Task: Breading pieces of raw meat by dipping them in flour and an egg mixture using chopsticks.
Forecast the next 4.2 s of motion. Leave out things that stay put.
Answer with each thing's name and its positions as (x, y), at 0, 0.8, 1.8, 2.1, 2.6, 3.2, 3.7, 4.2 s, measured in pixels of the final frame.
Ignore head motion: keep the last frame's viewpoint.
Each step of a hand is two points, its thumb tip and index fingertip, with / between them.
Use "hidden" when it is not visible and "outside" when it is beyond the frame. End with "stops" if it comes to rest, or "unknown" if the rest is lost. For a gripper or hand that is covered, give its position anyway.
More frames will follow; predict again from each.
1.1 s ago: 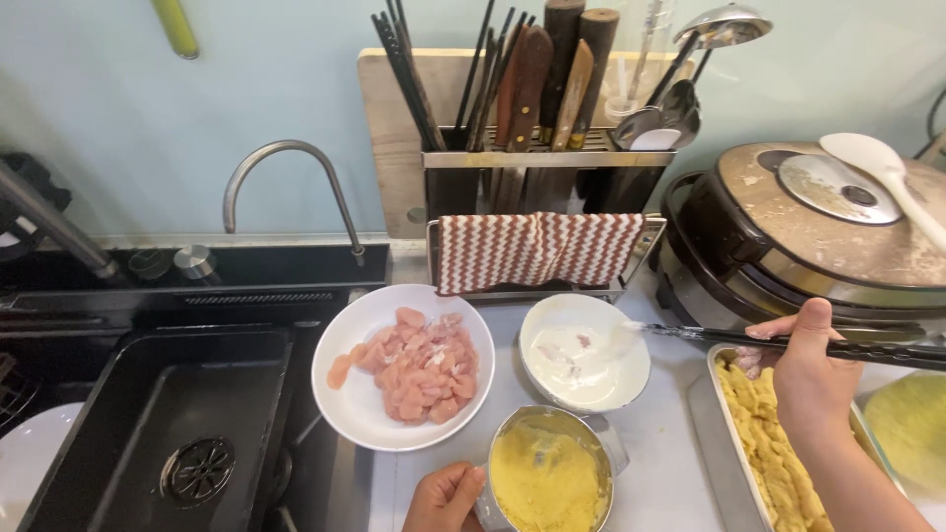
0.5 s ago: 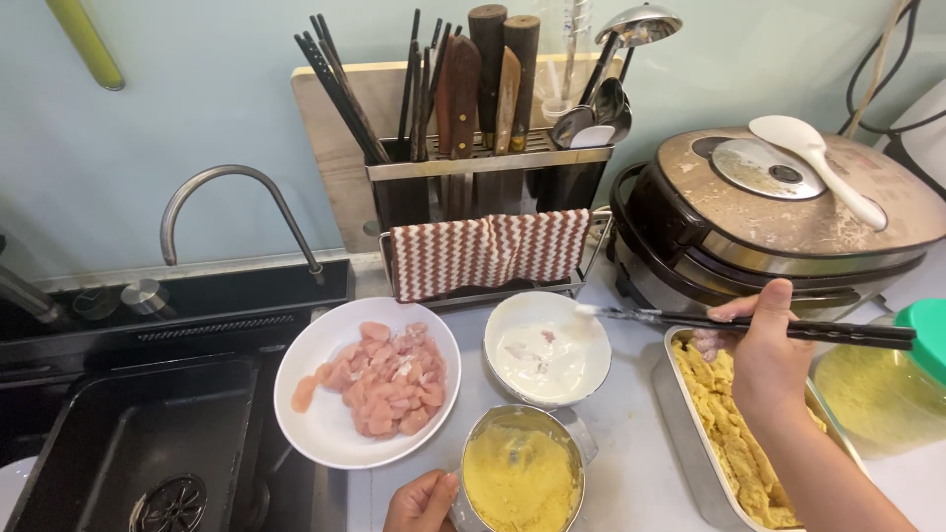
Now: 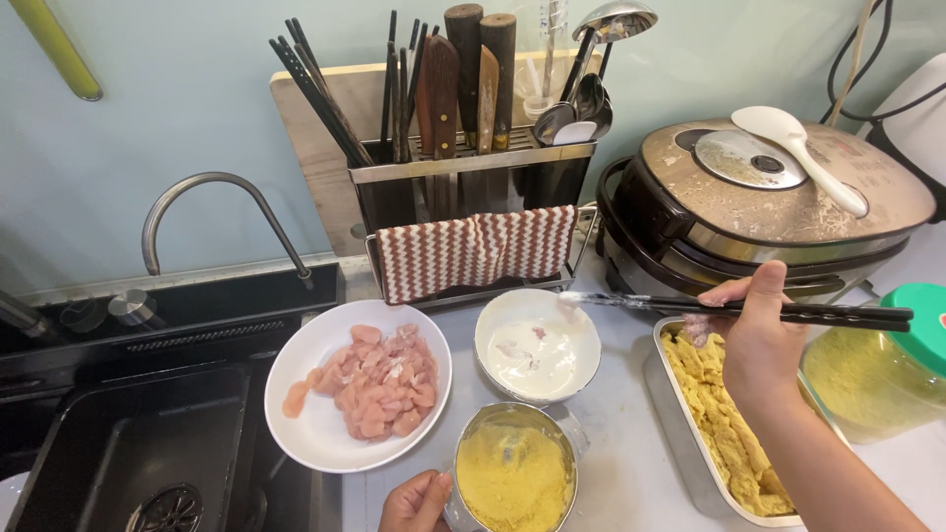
pair of black chopsticks: (739, 309) (750, 308) (751, 308) (728, 306) (617, 410) (515, 278) (485, 281) (485, 281)
batter-coated piece of raw meat: (566, 310) (575, 314) (572, 315) (576, 307) (511, 471) (499, 469) (499, 469) hidden
right hand: (775, 265)/(724, 300) (779, 264)/(725, 305) (782, 262)/(728, 302) (795, 262)/(739, 303) (602, 391)/(591, 410) (492, 250)/(508, 294) (498, 490)/(495, 499) (487, 475)/(477, 424)

